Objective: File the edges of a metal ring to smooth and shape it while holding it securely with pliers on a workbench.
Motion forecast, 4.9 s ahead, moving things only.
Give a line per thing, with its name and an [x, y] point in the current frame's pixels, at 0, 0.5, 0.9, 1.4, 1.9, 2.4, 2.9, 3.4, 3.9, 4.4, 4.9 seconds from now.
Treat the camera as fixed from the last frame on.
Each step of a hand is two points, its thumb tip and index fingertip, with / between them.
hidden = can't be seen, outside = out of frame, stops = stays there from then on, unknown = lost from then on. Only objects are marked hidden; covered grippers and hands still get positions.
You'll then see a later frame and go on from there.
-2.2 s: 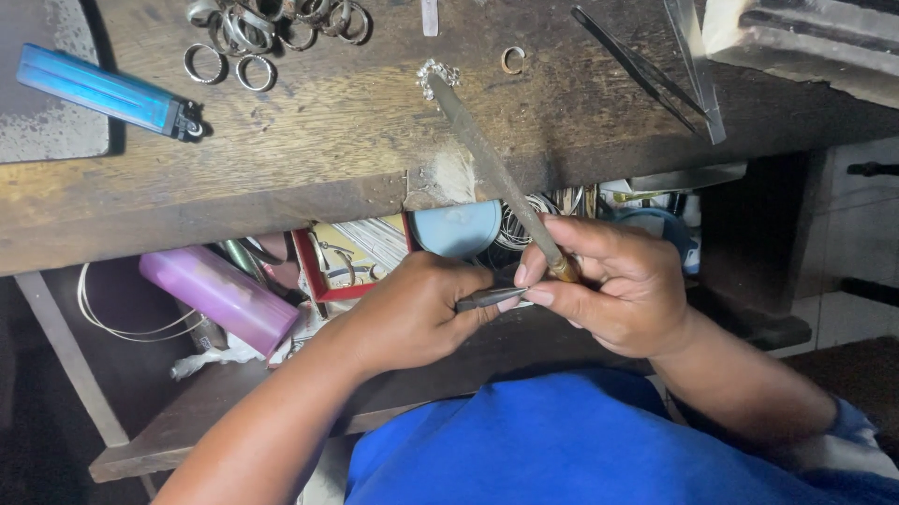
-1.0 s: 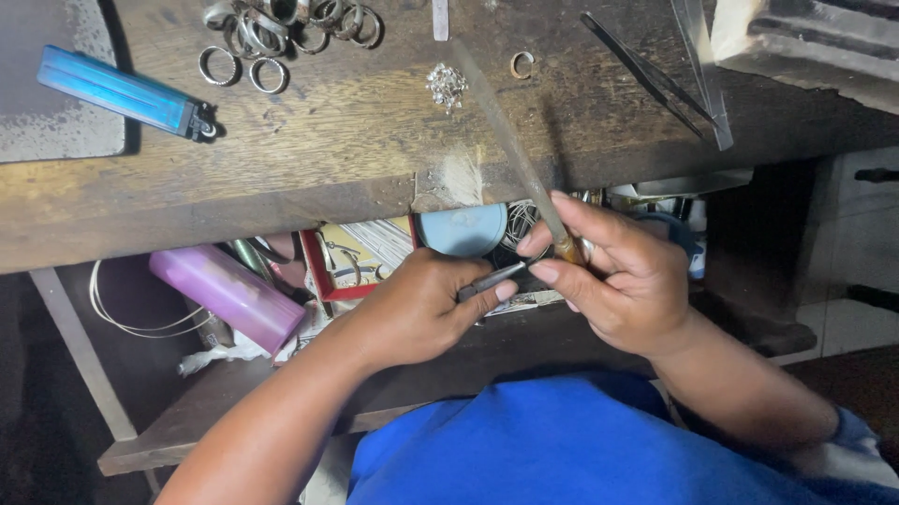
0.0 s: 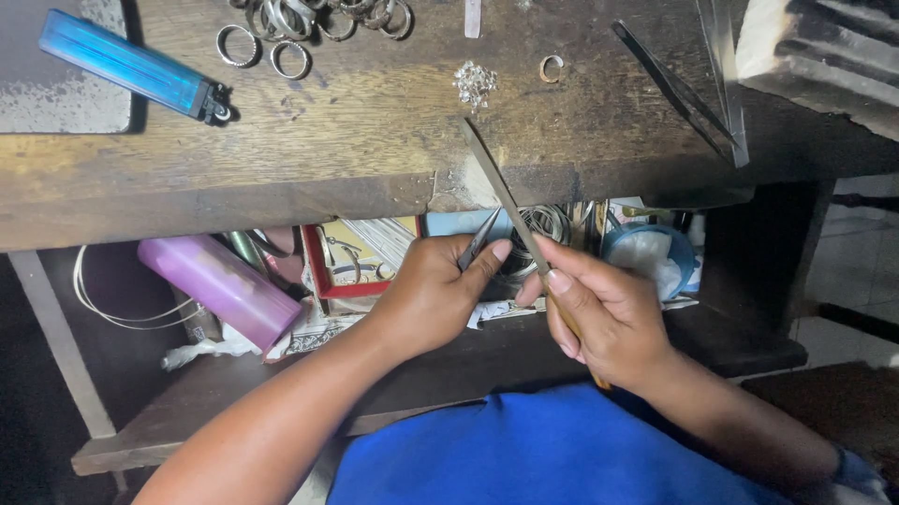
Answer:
metal hand file with wooden handle: [535, 251] [528, 246] [535, 258] [550, 196] [546, 209] [545, 200] [573, 274] [552, 275] [557, 275] [553, 277] [552, 280]
needle-nose pliers: [471, 251] [465, 251] [466, 254] [483, 298] [489, 309] [487, 299] [467, 261] stops
tiny metal ring piece: [501, 205] [496, 205] [498, 206] [534, 272] [543, 289] [541, 273] [502, 218] stops
left hand: [506, 247]/[467, 285] [502, 244]/[462, 285] [502, 246]/[459, 288] [522, 301]/[492, 323] [530, 320]/[485, 334] [524, 305]/[486, 329] [503, 258]/[455, 296] [501, 258]/[455, 296] [502, 257]/[451, 294] [504, 259]/[457, 295] [504, 262]/[462, 300]
right hand: [557, 284]/[542, 236] [553, 279]/[537, 233] [556, 290]/[541, 243] [547, 287]/[573, 218] [548, 295]/[579, 232] [549, 284]/[573, 216] [602, 311]/[585, 264] [578, 304]/[561, 260] [583, 298]/[560, 257] [577, 306]/[561, 265] [579, 309]/[561, 269]

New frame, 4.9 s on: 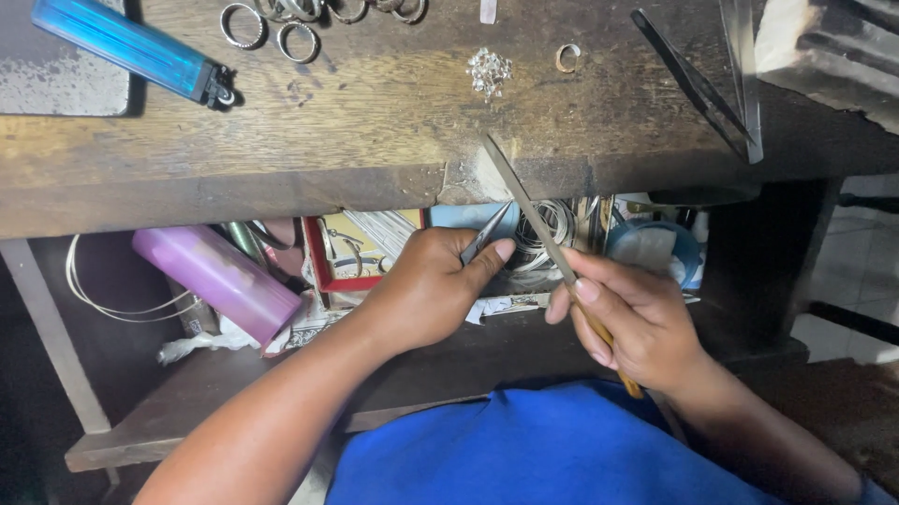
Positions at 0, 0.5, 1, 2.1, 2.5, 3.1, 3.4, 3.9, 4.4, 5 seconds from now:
metal hand file with wooden handle: [560, 262] [562, 263] [588, 217] [564, 207] [543, 213] [565, 173] [559, 181] [554, 188] [565, 180] [622, 180]
needle-nose pliers: [473, 247] [474, 250] [472, 249] [476, 255] [498, 294] [501, 290] [504, 296] [501, 294] [497, 282] [479, 247]
tiny metal ring piece: [513, 199] [514, 202] [510, 202] [515, 211] [551, 278] [557, 257] [558, 267] [554, 268] [548, 252] [515, 207]
left hand: [510, 245]/[467, 283] [496, 239]/[471, 294] [508, 245]/[453, 278] [510, 251]/[462, 284] [530, 300]/[506, 314] [547, 301]/[522, 320] [549, 303]/[536, 293] [542, 300]/[516, 302] [533, 287]/[504, 303] [509, 244]/[478, 277]
right hand: [587, 292]/[571, 250] [587, 288]/[565, 250] [617, 272]/[615, 220] [599, 248]/[571, 201] [567, 285]/[560, 208] [571, 270]/[591, 179] [568, 278]/[590, 190] [564, 279]/[587, 195] [565, 263]/[585, 180] [651, 260]/[647, 186]

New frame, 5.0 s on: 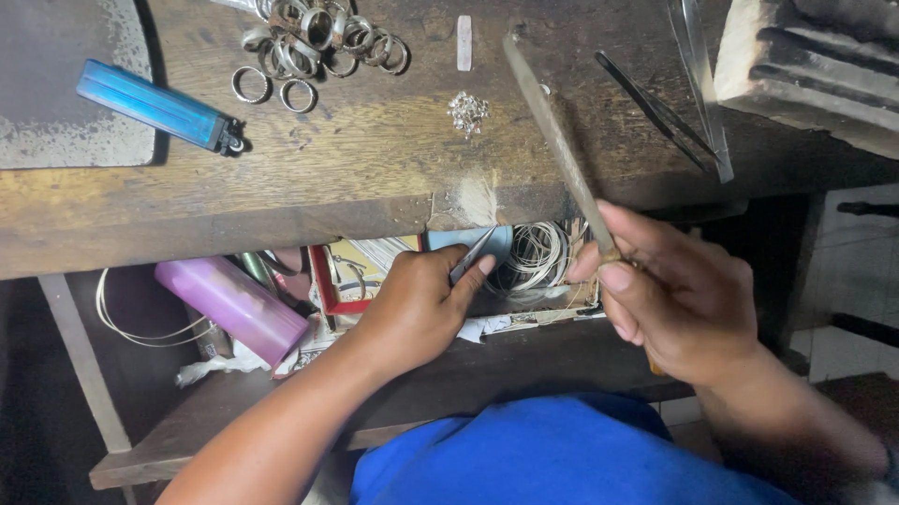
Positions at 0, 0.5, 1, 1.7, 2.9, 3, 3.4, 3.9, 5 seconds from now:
metal hand file with wooden handle: [584, 199] [541, 269] [543, 260] [573, 183] [585, 171] [588, 212] [514, 238] [652, 92] [574, 155]
needle-nose pliers: [462, 267] [468, 265] [466, 264] [469, 274] [492, 253] [486, 246] [449, 249] [459, 232] [478, 242]
tiny metal ring piece: [494, 227] [503, 222] [500, 222] [510, 235] [565, 246] [561, 241] [571, 217] [584, 183] [555, 224]
left hand: [489, 263]/[463, 295] [489, 256]/[475, 297] [488, 250]/[474, 296] [497, 271]/[465, 302] [563, 240]/[571, 272] [555, 232]/[571, 261] [514, 224]/[522, 234] [518, 211]/[536, 233] [546, 237]/[549, 246]
right hand: [614, 273]/[609, 204] [569, 289]/[544, 252] [568, 279]/[539, 244] [585, 255]/[592, 184] [576, 250]/[619, 190] [573, 241]/[614, 196] [536, 230]/[551, 211] [609, 168]/[642, 88] [574, 230]/[597, 159]

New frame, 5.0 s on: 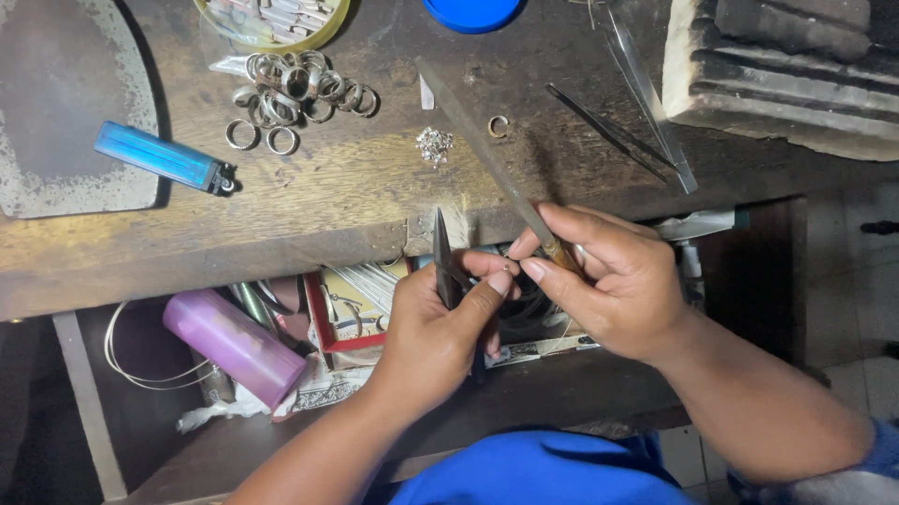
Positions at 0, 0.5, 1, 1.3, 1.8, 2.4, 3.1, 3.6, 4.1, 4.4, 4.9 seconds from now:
metal hand file with wooden handle: [521, 205] [520, 210] [515, 217] [511, 221] [509, 222] [512, 228] [508, 240] [515, 239] [517, 223] [524, 212] [578, 190]
needle-nose pliers: [448, 283] [456, 285] [457, 288] [454, 286] [458, 287] [457, 286] [464, 292] [456, 282] [443, 284] [448, 285] [486, 300]
tiny metal ring piece: [513, 264] [518, 267] [517, 273] [514, 272] [517, 273] [520, 276] [521, 280] [519, 278] [510, 277] [514, 278] [544, 267]
left hand: [505, 275]/[511, 283] [508, 277]/[517, 282] [511, 281]/[518, 283] [509, 274]/[514, 288] [517, 282]/[512, 287] [512, 277]/[517, 286] [520, 286]/[524, 284] [513, 279]/[520, 293] [505, 275]/[504, 290] [508, 278]/[504, 291] [524, 288]/[524, 282]
right hand: [532, 268]/[537, 207] [532, 269]/[538, 213] [528, 273]/[532, 220] [529, 272]/[535, 220] [529, 273]/[540, 223] [535, 277]/[541, 228] [534, 279]/[532, 229] [533, 277]/[536, 231] [533, 274]/[554, 224] [529, 282]/[549, 219] [557, 271]/[559, 189]

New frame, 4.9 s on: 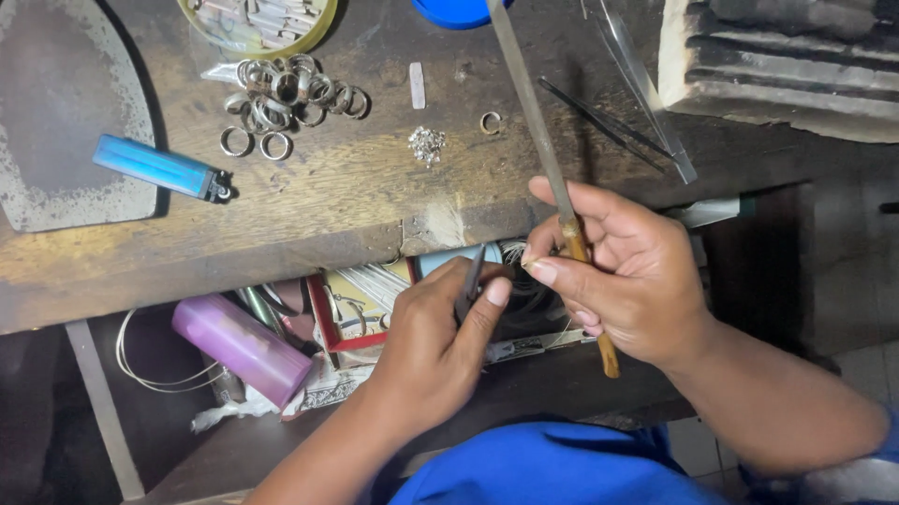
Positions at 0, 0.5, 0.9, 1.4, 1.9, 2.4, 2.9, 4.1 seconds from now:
metal hand file with wooden handle: [556, 182] [562, 181] [563, 185] [562, 181] [553, 184] [556, 187] [542, 176] [524, 300]
needle-nose pliers: [465, 299] [491, 303] [494, 302] [497, 299] [494, 312] [492, 305] [490, 298] [447, 283]
tiny metal ring piece: [524, 264] [530, 261] [531, 261] [536, 257] [531, 268] [535, 262] [525, 257] [467, 238]
left hand: [502, 286]/[506, 278] [507, 308]/[488, 305] [499, 314]/[484, 302] [503, 310]/[481, 311] [528, 315]/[516, 354] [524, 306]/[507, 341] [523, 297]/[481, 340] [477, 274]/[445, 320]
right hand: [537, 268]/[537, 182] [543, 262]/[540, 175] [546, 260]/[543, 177] [546, 259]/[544, 178] [539, 267]/[536, 190] [540, 263]/[536, 194] [530, 257]/[524, 184] [542, 317]/[515, 273]

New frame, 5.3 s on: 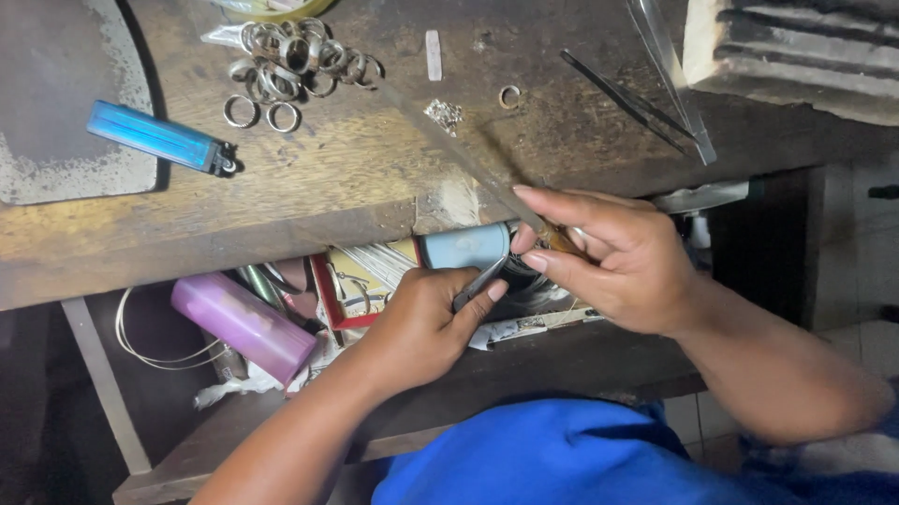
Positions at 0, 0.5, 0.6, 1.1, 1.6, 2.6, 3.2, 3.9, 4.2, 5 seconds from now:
metal hand file with wooden handle: [506, 198] [491, 205] [490, 207] [486, 200] [492, 207] [489, 202] [549, 203] [568, 279] [540, 261] [483, 216]
needle-nose pliers: [468, 292] [468, 298] [467, 301] [469, 302] [469, 304] [469, 306] [446, 267] [449, 270] [445, 271] [456, 298]
tiny metal ring piece: [511, 254] [510, 264] [509, 266] [508, 266] [512, 270] [512, 271] [477, 224] [487, 226] [483, 229] [506, 270]
left hand: [501, 289]/[466, 321] [503, 293]/[471, 322] [505, 298]/[470, 326] [506, 305]/[495, 316] [505, 305]/[482, 326] [507, 309]/[485, 326] [479, 263]/[426, 298] [478, 264]/[441, 309] [479, 265]/[437, 309] [484, 299]/[476, 298]
right hand: [529, 261]/[522, 192] [516, 272]/[515, 199] [515, 274]/[515, 203] [513, 274]/[516, 199] [518, 279]/[518, 203] [518, 277]/[519, 203] [598, 250]/[571, 201] [597, 294]/[562, 259] [571, 282]/[540, 244] [520, 278]/[502, 206]

